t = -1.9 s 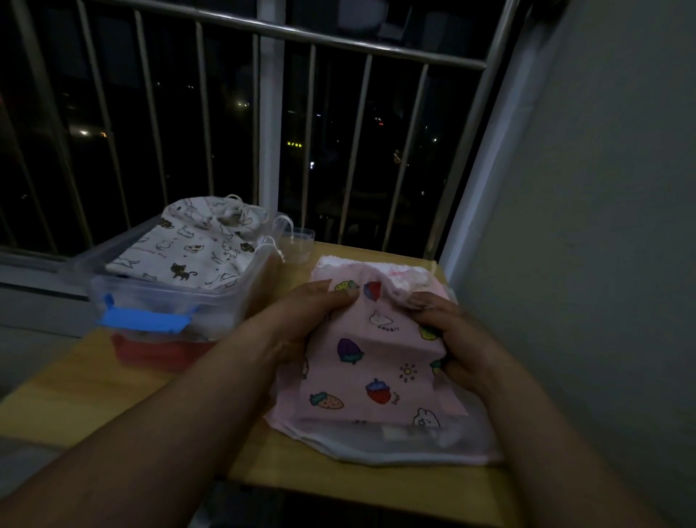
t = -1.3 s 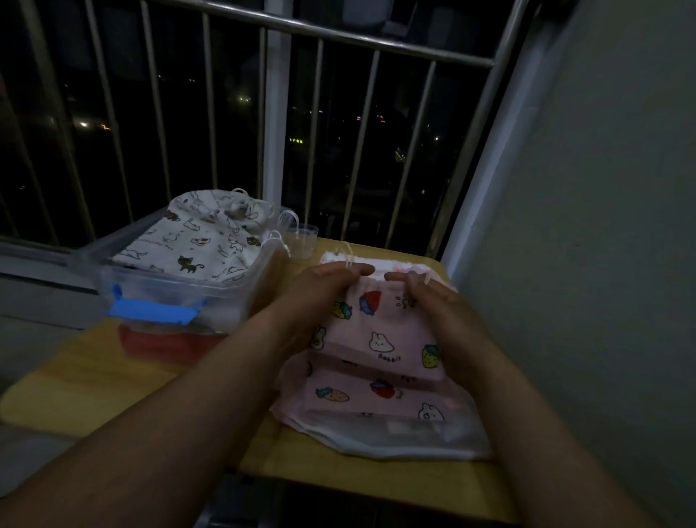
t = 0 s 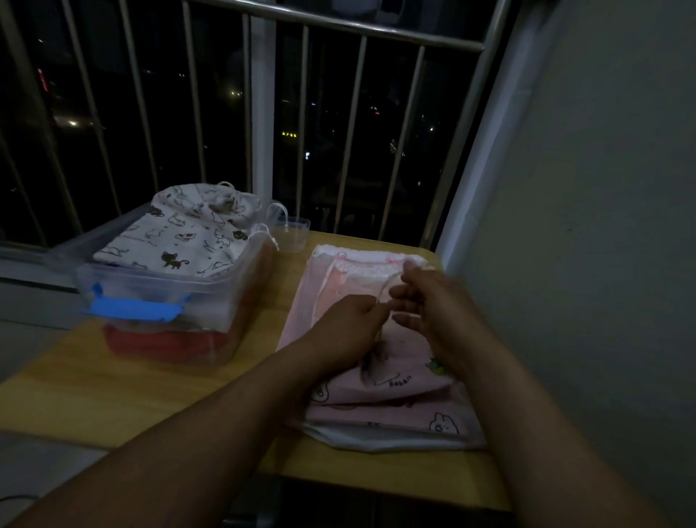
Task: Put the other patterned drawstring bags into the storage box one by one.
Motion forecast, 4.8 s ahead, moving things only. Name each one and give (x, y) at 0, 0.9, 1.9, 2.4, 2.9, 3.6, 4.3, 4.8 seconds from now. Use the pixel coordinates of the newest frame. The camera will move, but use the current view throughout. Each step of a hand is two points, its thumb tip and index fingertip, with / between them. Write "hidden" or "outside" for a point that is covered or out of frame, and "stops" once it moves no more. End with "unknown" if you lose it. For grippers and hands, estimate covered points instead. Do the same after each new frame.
pink strawberry-print drawstring bag: (386, 376) (369, 382) (373, 379) (372, 377) (374, 381) (373, 384) (371, 387) (371, 381)
left hand: (384, 300)/(379, 329) (342, 256)/(355, 270) (365, 307)/(361, 327) (376, 317)/(374, 316) (374, 318)/(365, 329) (376, 323)/(373, 331) (368, 320)/(356, 320) (373, 308)/(368, 321)
right hand: (403, 266)/(390, 279) (352, 325)/(349, 334) (368, 313)/(368, 318) (376, 311)/(373, 314) (377, 303)/(372, 314) (373, 303)/(368, 309) (370, 304)/(370, 311) (375, 297)/(370, 302)

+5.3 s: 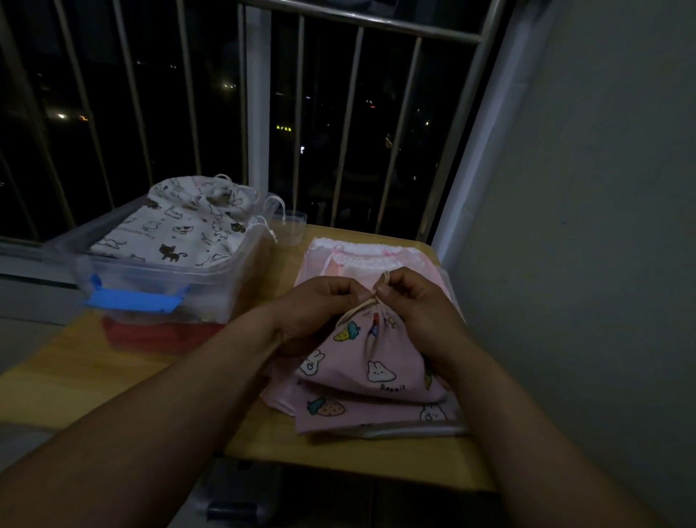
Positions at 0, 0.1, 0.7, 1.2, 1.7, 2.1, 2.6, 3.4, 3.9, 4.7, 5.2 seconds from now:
pink strawberry-print drawstring bag: (370, 368) (369, 368) (371, 364) (368, 366) (375, 344) (359, 339) (301, 202) (166, 223) (181, 225) stops
left hand: (368, 299)/(370, 309) (366, 300)/(367, 309) (360, 301)/(357, 317) (343, 299)/(340, 293) (363, 280)/(363, 316) (335, 285)/(344, 297) (299, 272)/(322, 302) (312, 294)/(325, 311) (311, 276)/(320, 290) (326, 298)/(314, 279) (358, 319)/(326, 314)
right hand: (378, 283)/(371, 292) (378, 281)/(371, 291) (390, 277)/(386, 289) (385, 278)/(379, 292) (411, 262)/(404, 276) (399, 284)/(386, 282) (326, 131)/(310, 137) (198, 206)/(195, 193) (277, 206)/(259, 197) (417, 313)/(427, 298) (405, 316)/(417, 301)

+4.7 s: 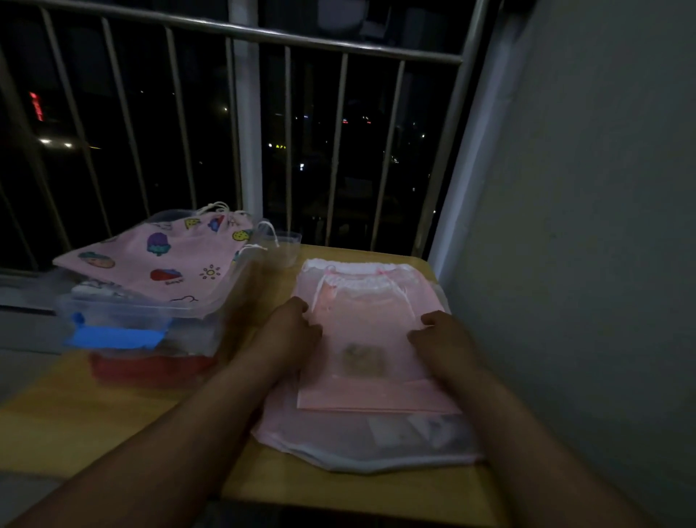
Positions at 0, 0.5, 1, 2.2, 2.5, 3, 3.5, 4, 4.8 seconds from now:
translucent white drawstring pouch: (368, 340) (368, 341) (386, 349) (378, 364) (366, 403) (361, 394) (357, 409) (363, 415) (357, 419)
left hand: (318, 322)/(307, 303) (351, 343)/(319, 338) (356, 318)/(351, 336) (342, 335)/(358, 339) (338, 313)/(345, 334) (313, 295)/(339, 302) (310, 284)/(309, 307) (374, 313)/(371, 341) (326, 281)/(343, 306)
right hand: (412, 334)/(422, 317) (399, 338)/(412, 322) (403, 340)/(385, 333) (394, 303)/(378, 313) (381, 322)/(372, 328) (395, 314)/(396, 322) (416, 314)/(426, 323) (382, 284)/(365, 289) (356, 333)/(352, 344)

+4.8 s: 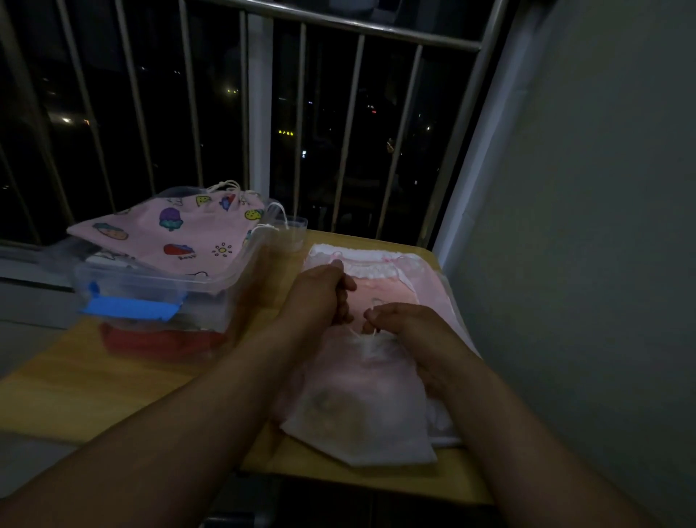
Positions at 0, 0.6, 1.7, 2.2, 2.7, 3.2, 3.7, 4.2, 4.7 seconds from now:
translucent white drawstring pouch: (362, 400) (340, 434) (356, 411) (356, 411) (358, 413) (357, 425) (360, 415) (369, 412) (374, 400)
left hand: (336, 263)/(353, 289) (345, 250)/(369, 261) (362, 300)/(361, 321) (369, 319)/(364, 317) (372, 317)/(362, 327) (368, 324)/(356, 333) (364, 311)/(356, 325) (364, 309)/(360, 320) (347, 312)/(340, 318)
right hand: (364, 316)/(361, 326) (349, 317)/(341, 331) (367, 308)/(364, 314) (372, 310)/(367, 310) (372, 310)/(368, 308) (365, 313)/(360, 317) (364, 306)/(359, 305) (370, 301)/(364, 306) (381, 298)/(377, 306)

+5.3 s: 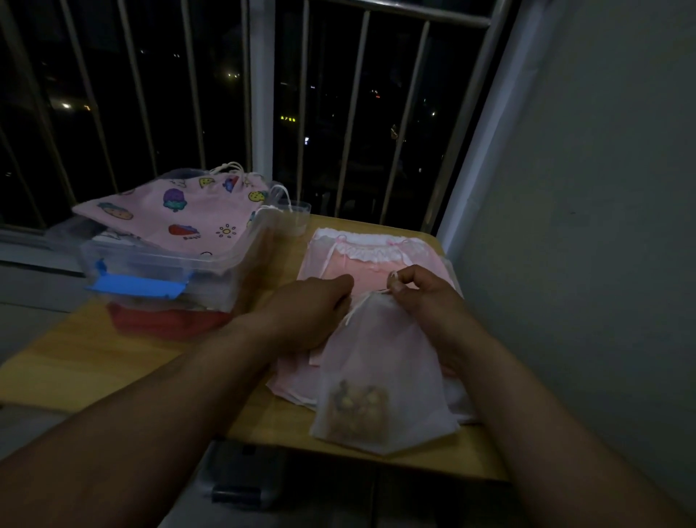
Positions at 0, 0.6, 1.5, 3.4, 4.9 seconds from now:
translucent white drawstring pouch: (383, 376) (375, 368) (357, 336) (189, 213) (189, 213)
pink drawstring bag with white top: (367, 272) (367, 272) (367, 272) (367, 272) (354, 396)
left hand: (349, 297)/(337, 302) (346, 297)/(340, 306) (338, 260)/(343, 291) (314, 271)/(317, 282) (331, 288)/(331, 299)
right hand: (390, 272)/(387, 287) (394, 272)/(389, 283) (380, 300)/(371, 308) (302, 199)/(299, 201) (414, 285)/(406, 290)

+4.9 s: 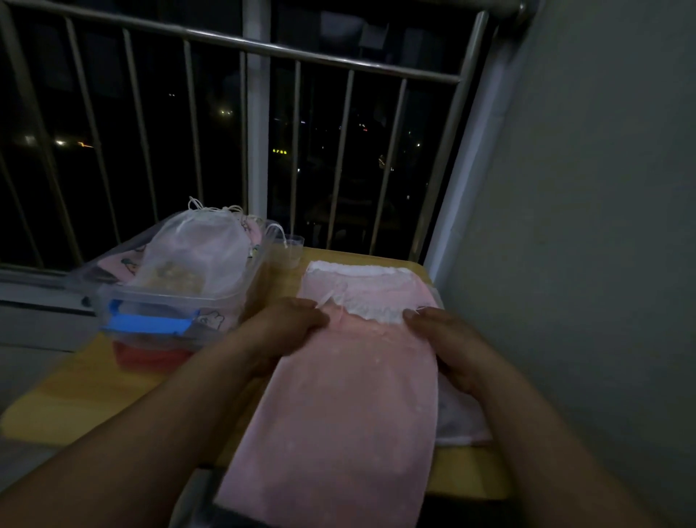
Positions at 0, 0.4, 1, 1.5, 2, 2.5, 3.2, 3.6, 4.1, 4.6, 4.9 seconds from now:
pink drawstring bag with white top: (348, 419) (384, 431) (379, 434) (377, 436) (373, 434) (362, 420) (359, 442) (357, 442) (360, 437) (356, 440) (348, 435)
left hand: (325, 320)/(326, 330) (331, 328)/(337, 336) (342, 361)/(363, 330) (354, 368)/(365, 339) (351, 346)/(346, 356) (314, 306)/(339, 307) (319, 304)/(325, 314) (310, 300)/(309, 318) (383, 282)/(393, 299) (358, 272)/(369, 282) (331, 255)/(321, 277)
right hand: (402, 314)/(395, 319) (391, 327)/(379, 332) (406, 318)/(394, 324) (401, 321)/(387, 325) (402, 320)/(389, 325) (405, 307)/(390, 309) (450, 313)/(468, 317) (448, 304)/(456, 308) (377, 248)/(361, 253) (363, 336)/(352, 342) (367, 328)/(371, 341)

